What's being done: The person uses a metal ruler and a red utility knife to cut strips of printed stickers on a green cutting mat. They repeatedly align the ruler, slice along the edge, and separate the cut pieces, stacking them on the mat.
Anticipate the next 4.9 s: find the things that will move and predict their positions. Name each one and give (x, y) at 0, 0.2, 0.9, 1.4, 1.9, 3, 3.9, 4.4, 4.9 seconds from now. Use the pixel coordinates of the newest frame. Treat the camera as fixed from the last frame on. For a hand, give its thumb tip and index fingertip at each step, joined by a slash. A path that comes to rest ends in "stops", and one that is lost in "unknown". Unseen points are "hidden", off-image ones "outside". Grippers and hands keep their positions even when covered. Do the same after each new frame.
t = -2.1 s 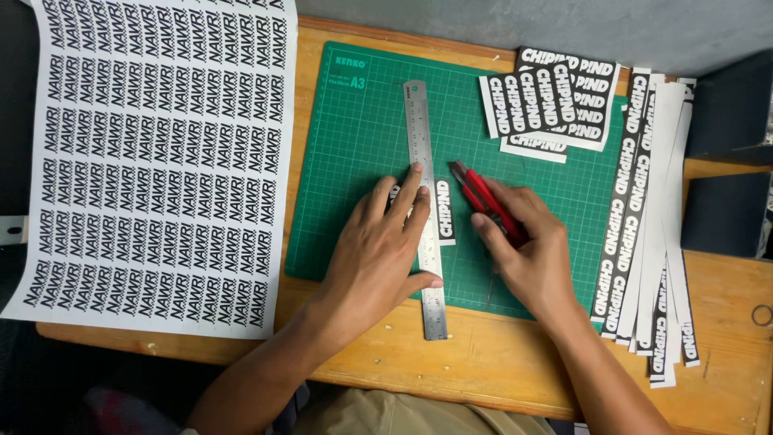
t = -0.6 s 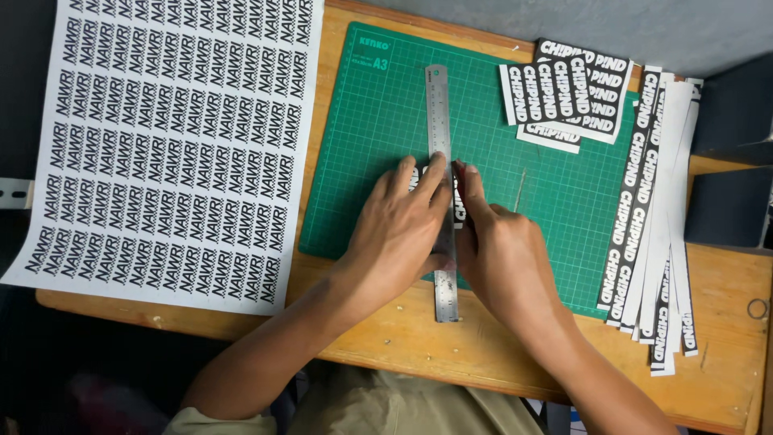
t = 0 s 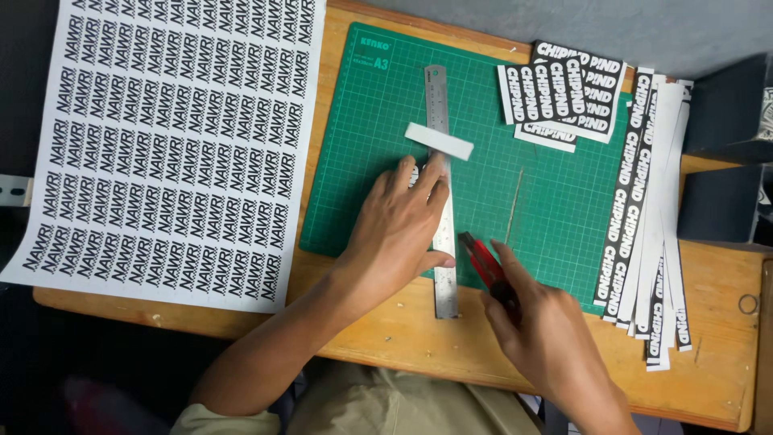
red utility knife: (490, 272) (514, 231) (522, 166) (519, 172) (490, 186) stops
CHIPIND sticker piece: (415, 178) (414, 176) (423, 194) (455, 189) stops
left hand: (451, 262)/(438, 182) (449, 263)/(443, 176) (414, 208)/(426, 136) (442, 207)/(442, 138) (443, 233)/(449, 153) (449, 245)/(446, 150) stops
right hand: (489, 302)/(497, 242) (510, 262)/(519, 220) (513, 191)/(533, 157) (507, 196)/(526, 163) (471, 213)/(496, 172) stops

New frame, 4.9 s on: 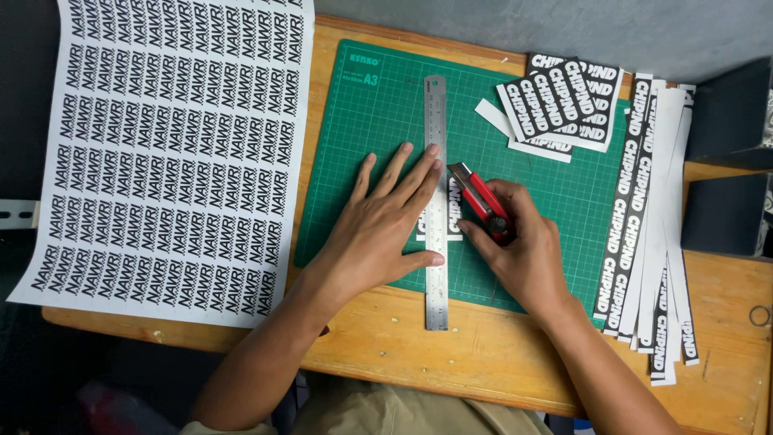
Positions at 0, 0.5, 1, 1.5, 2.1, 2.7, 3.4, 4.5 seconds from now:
red utility knife: (482, 201) (483, 200) (481, 200) (480, 200) (495, 195) (464, 212) (465, 283) (491, 194)
white-backed sticker strip: hidden hidden hidden hidden hidden hidden (476, 230) (399, 60)
right hand: (461, 229)/(485, 189) (461, 228)/(485, 189) (464, 227)/(486, 188) (463, 227)/(485, 187) (472, 215)/(495, 178) (463, 239)/(470, 187) (467, 319)/(465, 254) (470, 218)/(499, 189)

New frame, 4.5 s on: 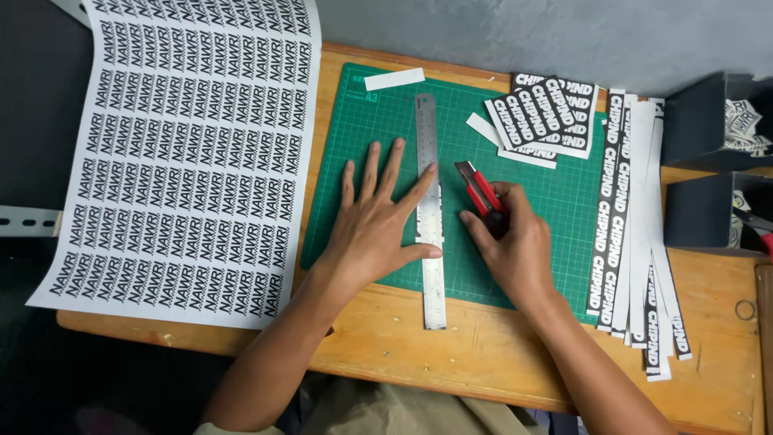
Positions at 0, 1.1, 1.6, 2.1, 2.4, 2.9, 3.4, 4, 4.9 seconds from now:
red utility knife: (483, 197) (478, 199) (478, 199) (468, 201) stops
left hand: (441, 256)/(432, 168) (434, 267)/(426, 176) (437, 264)/(425, 171) (431, 258)/(430, 186) (432, 255)/(430, 184) (433, 256)/(429, 186) (432, 257)/(428, 188) (430, 258)/(427, 198) (428, 258)/(424, 200)
right hand: (464, 220)/(490, 193) (461, 221)/(484, 194) (460, 221)/(484, 193) (442, 227)/(477, 196) stops

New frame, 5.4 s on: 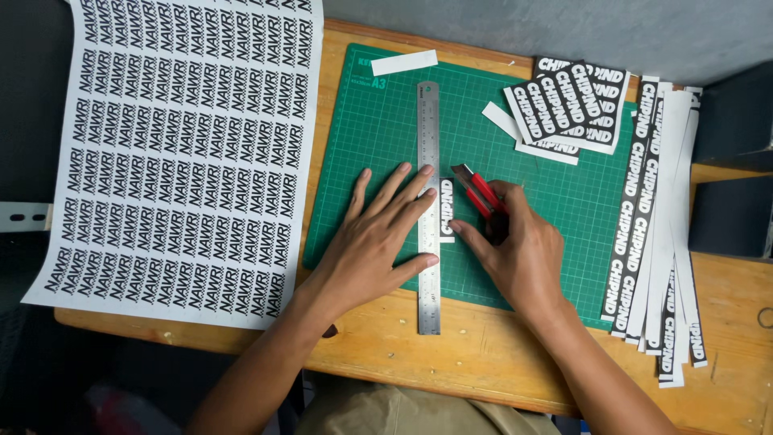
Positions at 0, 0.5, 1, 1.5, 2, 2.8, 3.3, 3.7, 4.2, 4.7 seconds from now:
red utility knife: (482, 197) (482, 197) (482, 196) (482, 196) (482, 197) (481, 197) (482, 198) (487, 196) (474, 211) (470, 213)
right hand: (453, 226)/(490, 194) (453, 225)/(491, 193) (453, 225)/(490, 194) (453, 226)/(490, 194) (453, 225)/(491, 193) (454, 226)/(491, 193) (454, 225)/(489, 194) (470, 217)/(493, 183) (462, 233)/(475, 186) (461, 236)/(475, 185)

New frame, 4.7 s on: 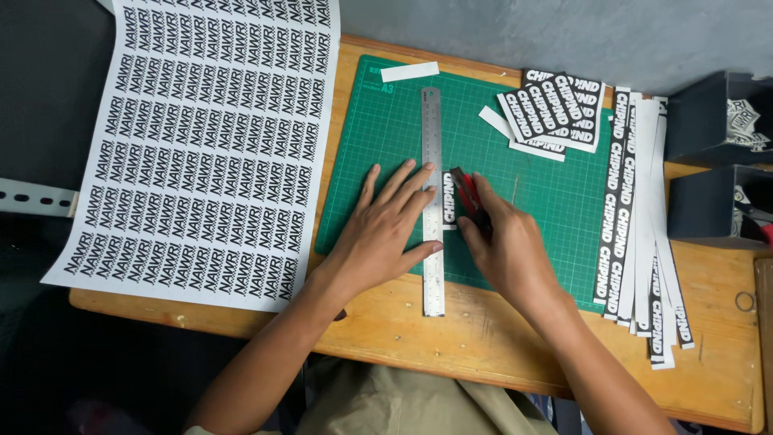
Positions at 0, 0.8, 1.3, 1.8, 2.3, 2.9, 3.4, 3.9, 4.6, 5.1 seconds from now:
metal ruler: (432, 202) (434, 201) (432, 201) (432, 203) (425, 205) (422, 206) (422, 208) (415, 221) stops
red utility knife: (471, 202) (457, 201) (452, 215) (496, 266) (455, 201) (451, 210) (454, 216) (467, 209) (552, 175) (573, 179)
CHIPIND sticker piece: (448, 201) (448, 202) (446, 201) (441, 208) (435, 215) (437, 198) (438, 198) (448, 206) (457, 210) (456, 211)
white-backed sticker strip: hidden hidden hidden (446, 198) (430, 206) (518, 168) stops
left hand: (441, 247)/(434, 194) (440, 251)/(435, 195) (433, 249)/(433, 197) (439, 247)/(433, 196) (430, 253)/(422, 191) (424, 244)/(416, 207) (440, 248)/(430, 182) (443, 242)/(426, 185) (441, 219)/(459, 204) (453, 220)/(449, 208)
right hand: (463, 222)/(475, 177) (456, 223)/(463, 179) (457, 243)/(458, 196) (494, 294)/(505, 246) (448, 224)/(447, 176) (450, 231)/(445, 196) (455, 237)/(447, 203) (466, 236)/(463, 193) (533, 191)/(545, 158) (551, 194)/(570, 160)

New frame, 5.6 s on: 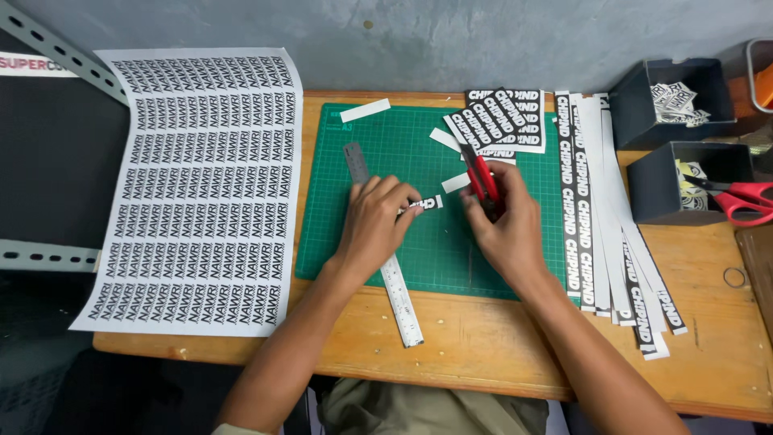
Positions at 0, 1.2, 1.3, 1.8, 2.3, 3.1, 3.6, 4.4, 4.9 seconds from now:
metal ruler: (383, 244) (383, 244) (383, 244) (382, 243) (415, 205) (426, 206) (422, 217) (425, 226) (425, 226)
red utility knife: (481, 179) (449, 196) (450, 192) (412, 222) (447, 218) (455, 221) (447, 223) (459, 216) (456, 220)
CHIPIND sticker piece: (419, 205) (411, 201) (409, 202) (359, 162) (364, 166) (400, 204) (395, 204) (405, 198) (418, 190)
left hand: (417, 214)/(418, 203) (409, 195)/(408, 178) (404, 192)/(404, 187) (339, 156)/(338, 151) (349, 161)/(350, 157) (393, 210)/(384, 206) (400, 203)/(390, 187) (423, 216)/(409, 180) (424, 216)/(414, 178)
right hand: (466, 200)/(478, 166) (430, 225)/(441, 193) (431, 221)/(442, 190) (383, 264)/(409, 205) (451, 243)/(461, 176) (448, 252)/(453, 241) (443, 254)/(452, 236) (447, 240)/(462, 235) (449, 241)/(462, 231)

